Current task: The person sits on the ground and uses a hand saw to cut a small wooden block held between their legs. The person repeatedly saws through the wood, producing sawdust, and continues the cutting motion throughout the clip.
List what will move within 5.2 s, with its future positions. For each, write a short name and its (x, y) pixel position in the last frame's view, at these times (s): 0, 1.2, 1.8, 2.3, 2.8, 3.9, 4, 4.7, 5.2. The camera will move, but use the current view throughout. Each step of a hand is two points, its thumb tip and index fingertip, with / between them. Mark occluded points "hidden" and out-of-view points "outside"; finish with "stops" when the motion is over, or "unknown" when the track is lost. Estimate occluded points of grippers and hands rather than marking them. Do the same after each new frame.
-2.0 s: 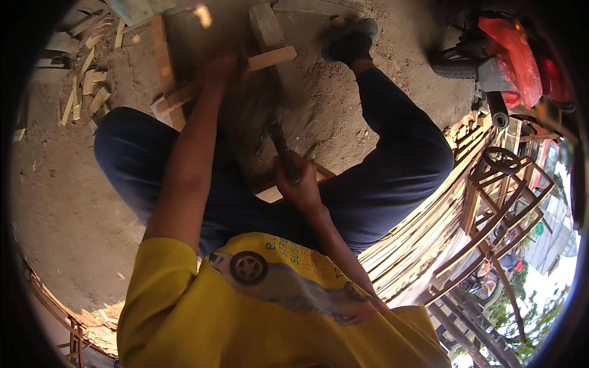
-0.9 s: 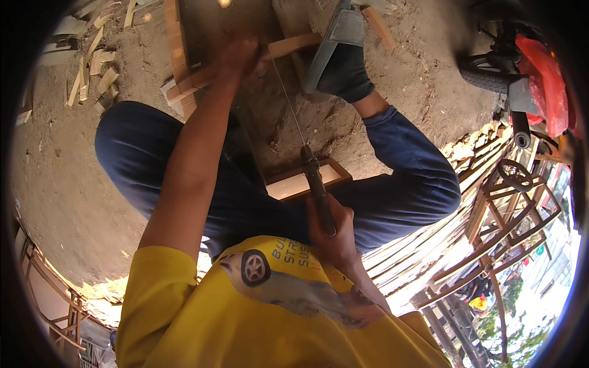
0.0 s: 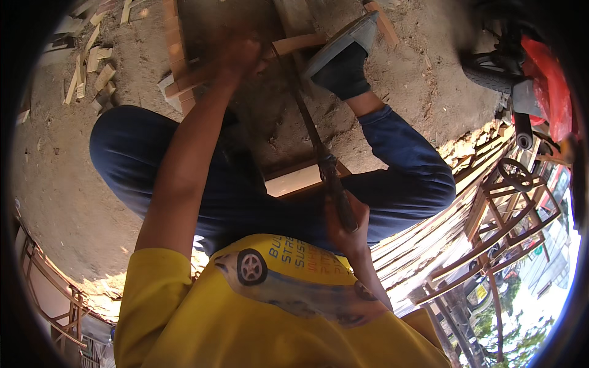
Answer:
hand saw with dark handle: (319, 149) (296, 106) (310, 146) (292, 109) (313, 151) (315, 176) (296, 124) (300, 120) (298, 127)
right hand: (327, 196)/(329, 204) (302, 152)/(304, 161) (310, 182)/(315, 187) (297, 167)/(299, 167) (313, 195)/(316, 200) (302, 191)/(310, 201) (301, 185)/(307, 195) (299, 172)/(304, 182) (301, 174)/(301, 176)

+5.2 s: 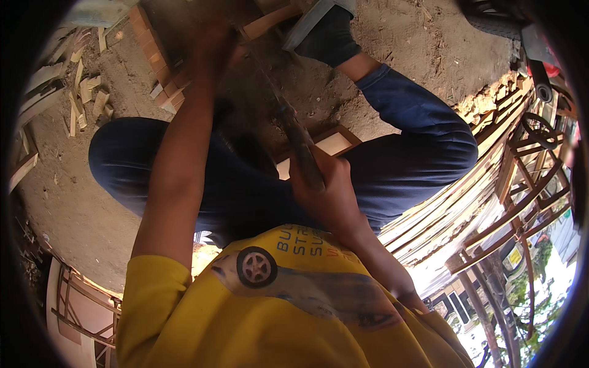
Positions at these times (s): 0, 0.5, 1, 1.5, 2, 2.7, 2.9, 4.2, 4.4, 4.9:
hand saw with dark handle: (282, 104) (297, 124) (261, 63) (291, 115) (318, 143) (314, 156) (304, 132) (295, 116) (294, 116) (300, 120)
left hand: (231, 41)/(229, 33) (239, 46)/(231, 38) (230, 40)/(228, 31) (233, 43)/(227, 31) (241, 42)/(230, 25) (232, 35)/(229, 29) (239, 35)/(231, 29) (246, 41)/(237, 29) (246, 43)/(237, 32) (241, 40)/(234, 31)
right hand: (295, 154)/(296, 156) (303, 169)/(306, 160) (279, 128)/(279, 106) (306, 168)/(310, 160) (332, 192)/(334, 195) (316, 194)/(317, 196) (315, 193)/(314, 179) (312, 167)/(315, 168) (310, 164)/(312, 165) (308, 163)/(314, 170)

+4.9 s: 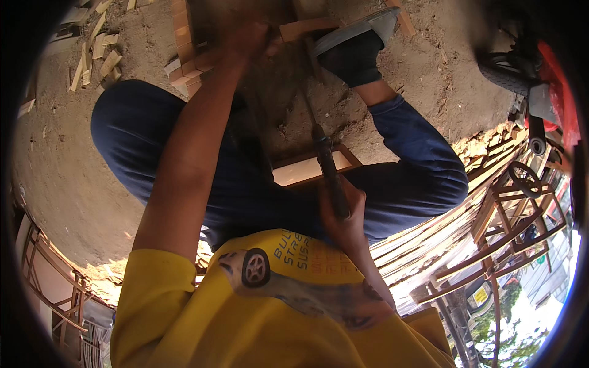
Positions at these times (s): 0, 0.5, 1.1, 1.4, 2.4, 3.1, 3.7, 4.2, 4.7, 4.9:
hand saw with dark handle: (318, 131) (316, 86) (332, 83) (321, 90) (302, 69) (306, 101) (315, 140) (305, 103) (302, 95) (307, 110)
right hand: (317, 173)/(321, 181) (327, 136)/(330, 141) (332, 136)/(333, 142) (326, 140)/(327, 145) (308, 112)/(309, 115) (307, 156)/(310, 160) (314, 182)/(316, 187) (307, 156)/(312, 165) (307, 159)/(310, 160) (303, 153)/(306, 153)

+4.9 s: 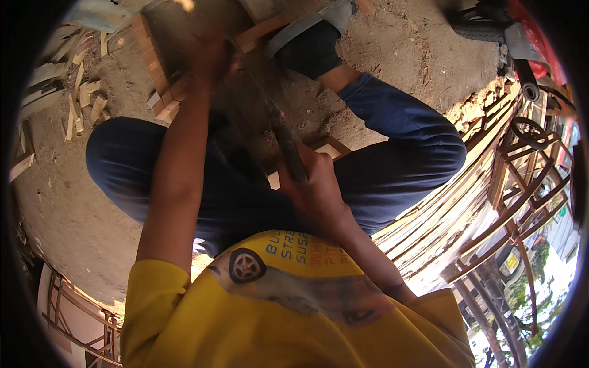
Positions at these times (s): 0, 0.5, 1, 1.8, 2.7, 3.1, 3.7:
hand saw with dark handle: (273, 110) (256, 85) (293, 142) (280, 124) (264, 94) (273, 116) (279, 137)
right hand: (278, 152)/(282, 151) (276, 142)/(279, 143) (297, 178)/(302, 183) (288, 163)/(295, 165) (280, 150)/(283, 149) (287, 162)/(289, 160) (303, 190)/(304, 190)

